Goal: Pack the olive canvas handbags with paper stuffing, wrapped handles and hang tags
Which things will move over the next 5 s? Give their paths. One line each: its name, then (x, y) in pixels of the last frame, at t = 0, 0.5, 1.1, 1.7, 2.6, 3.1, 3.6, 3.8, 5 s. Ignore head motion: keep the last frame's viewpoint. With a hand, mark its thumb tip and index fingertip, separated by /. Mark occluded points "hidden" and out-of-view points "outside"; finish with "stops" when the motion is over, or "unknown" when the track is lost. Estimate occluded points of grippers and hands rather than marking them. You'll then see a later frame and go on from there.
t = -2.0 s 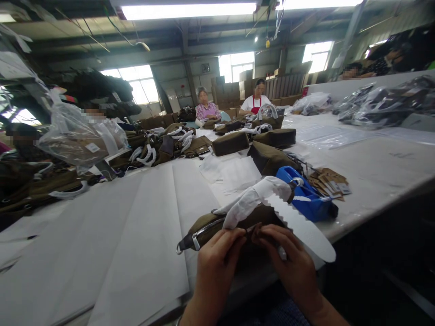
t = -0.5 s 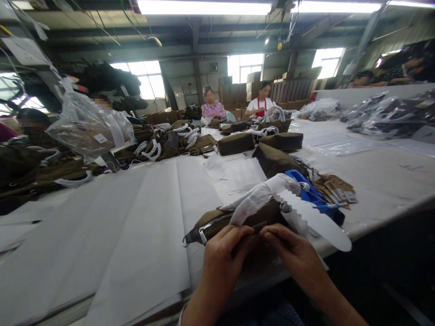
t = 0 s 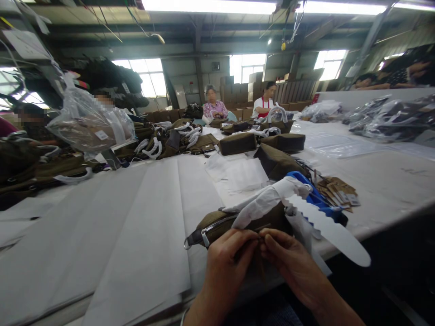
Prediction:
olive canvas handbag: (243, 226) (243, 226) (243, 226) (243, 226) (239, 232) (239, 228) (241, 233) (242, 239) (237, 211)
single barcode hang tag: (259, 258) (259, 255) (259, 257) (260, 258) (249, 272) (247, 267) (228, 225) (229, 217) (232, 180)
left hand: (254, 242)/(262, 239) (252, 243)/(260, 239) (252, 242)/(259, 243) (254, 243)/(259, 245) (228, 250)/(226, 237) (221, 233)/(196, 202) (213, 206)/(202, 189) (255, 212)/(259, 201) unknown
right hand: (266, 238)/(260, 233) (262, 239)/(260, 239) (263, 240)/(263, 232) (264, 242)/(262, 238) (254, 253)/(250, 243) (306, 216)/(302, 199) (280, 198)/(276, 195) (266, 208)/(258, 195) (300, 180)/(299, 167)

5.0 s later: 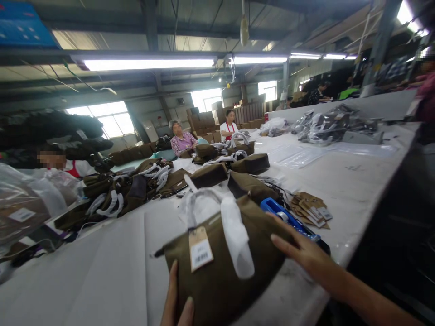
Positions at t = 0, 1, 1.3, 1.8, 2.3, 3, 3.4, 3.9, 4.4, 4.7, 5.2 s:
olive canvas handbag: (224, 264) (240, 156) stops
bunch of brown hang tags: (311, 208) (309, 206) (314, 195) (328, 204) (337, 196) (313, 214) (317, 228) (318, 224) (318, 228) (322, 226) (325, 227)
blue tape dispenser: (291, 222) (291, 222) (291, 222) (289, 227) (287, 227) (277, 232) (278, 231) (275, 229) (278, 228) stops
black smartphone: (318, 242) (318, 242) (318, 242) (311, 234) (306, 235) (294, 235) (294, 233) (291, 233) (294, 231) (297, 229) (299, 227)
right hand: (272, 231)/(267, 209) (287, 189)/(289, 189) (302, 181)/(301, 183) (314, 183)/(306, 182) (322, 179)/(311, 181) (291, 206)/(294, 206) (295, 220)/(291, 224) (305, 209)/(295, 209) (287, 212)/(288, 209) (294, 204)/(295, 202) (309, 217)/(301, 212)

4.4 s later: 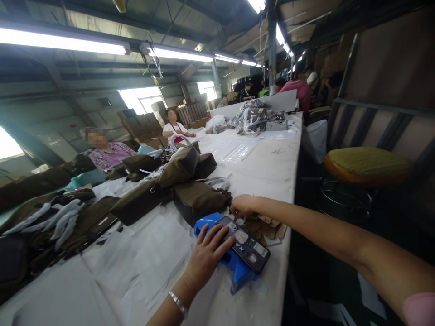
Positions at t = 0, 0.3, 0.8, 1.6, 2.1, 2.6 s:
bunch of brown hang tags: (264, 227) (266, 224) (268, 226) (267, 223) (267, 226) (261, 239)
blue tape dispenser: (228, 251) (230, 248) (230, 246) (237, 237) (233, 240) (228, 258)
black smartphone: (244, 244) (247, 241) (247, 238) (255, 235) (250, 238) (245, 252)
left hand: (224, 248)/(235, 238) (226, 244)/(239, 235) (223, 242)/(239, 233) (229, 246)/(250, 220) (219, 236)/(241, 222) outside
right hand: (236, 219)/(236, 215) (240, 208)/(241, 204) (255, 219)/(248, 215) (262, 206)/(257, 202) (271, 213)/(264, 207) (253, 263)/(241, 248)

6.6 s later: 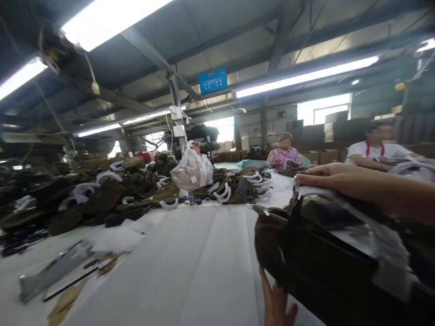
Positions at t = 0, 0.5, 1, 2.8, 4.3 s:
olive canvas handbag: (333, 263) outside hidden outside outside
left hand: (268, 276)/(258, 266) outside unknown

